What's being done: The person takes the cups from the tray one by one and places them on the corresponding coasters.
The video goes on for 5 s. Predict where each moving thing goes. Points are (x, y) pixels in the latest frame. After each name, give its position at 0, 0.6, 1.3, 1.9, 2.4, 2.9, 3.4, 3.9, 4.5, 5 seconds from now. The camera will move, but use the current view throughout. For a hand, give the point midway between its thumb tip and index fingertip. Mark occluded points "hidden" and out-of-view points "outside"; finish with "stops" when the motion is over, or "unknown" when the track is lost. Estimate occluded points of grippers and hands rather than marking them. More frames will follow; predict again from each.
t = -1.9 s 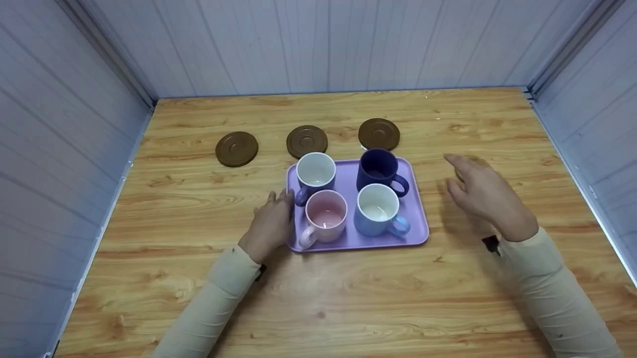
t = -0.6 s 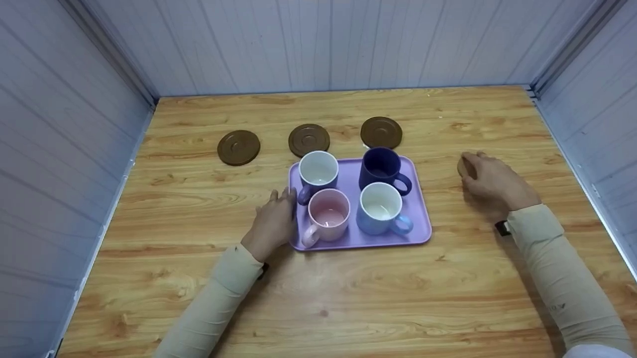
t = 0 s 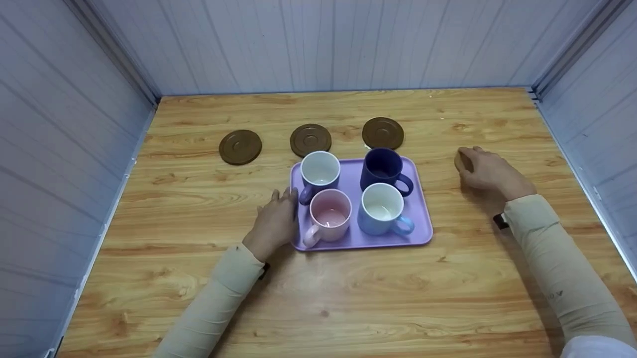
light wooden coaster: (471, 163) (462, 147) (456, 135) stops
right hand: (458, 157) (448, 141) (443, 129) (442, 126) (440, 126) (447, 112) (442, 131) (417, 188) (413, 195) (414, 194)

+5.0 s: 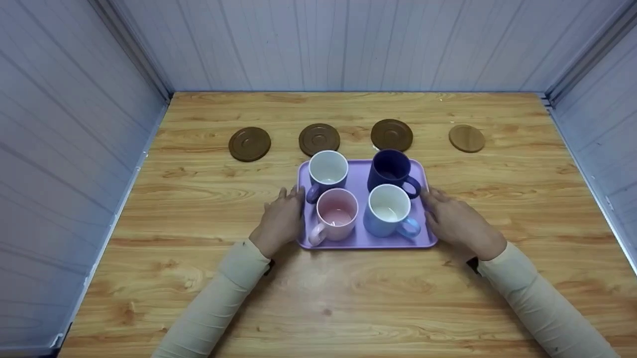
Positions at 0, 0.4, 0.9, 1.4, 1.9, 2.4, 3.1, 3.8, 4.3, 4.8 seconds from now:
purple mug with white interior: (328, 173) (328, 173) (328, 173) (329, 173) (329, 172) (329, 173) (325, 170) (275, 118) (236, 108) (233, 119)
left hand: (301, 195) (301, 195) (296, 189) (312, 192) (313, 196) (312, 196) (305, 183) (258, 137) (221, 123) (224, 134)

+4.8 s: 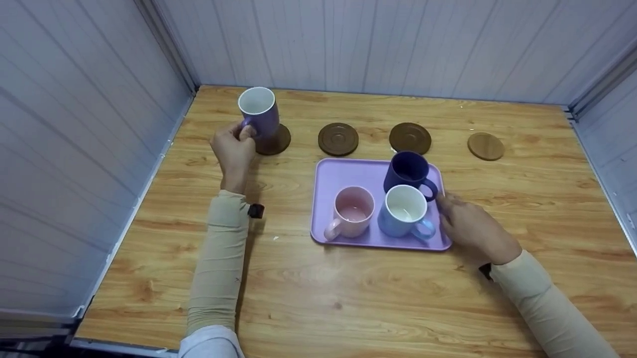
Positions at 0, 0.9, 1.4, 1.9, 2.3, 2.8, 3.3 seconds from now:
left hand: (248, 127) (256, 135) (257, 135) (257, 136) (247, 128) (235, 115) (270, 139)

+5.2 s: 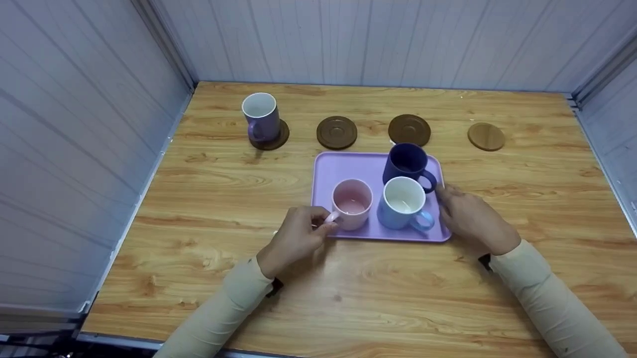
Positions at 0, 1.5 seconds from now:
pink mug: (350, 205) (346, 131)
left hand: (332, 225) (320, 144)

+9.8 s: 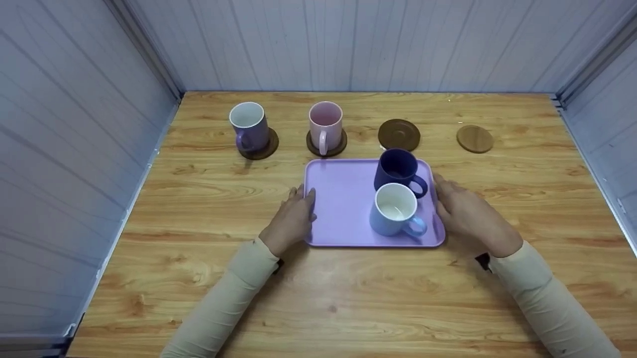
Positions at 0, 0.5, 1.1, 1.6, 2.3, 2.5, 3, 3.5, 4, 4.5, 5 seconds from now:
navy blue mug: (396, 170) (396, 170) (397, 170) (396, 170) (396, 170) (398, 170) (412, 152) (427, 122) (428, 100) (420, 95) (412, 112)
right hand: (431, 186) (420, 179) (414, 187) (414, 188) (416, 188) (418, 184) (431, 168) (442, 143) (438, 122) (428, 114) (416, 124)

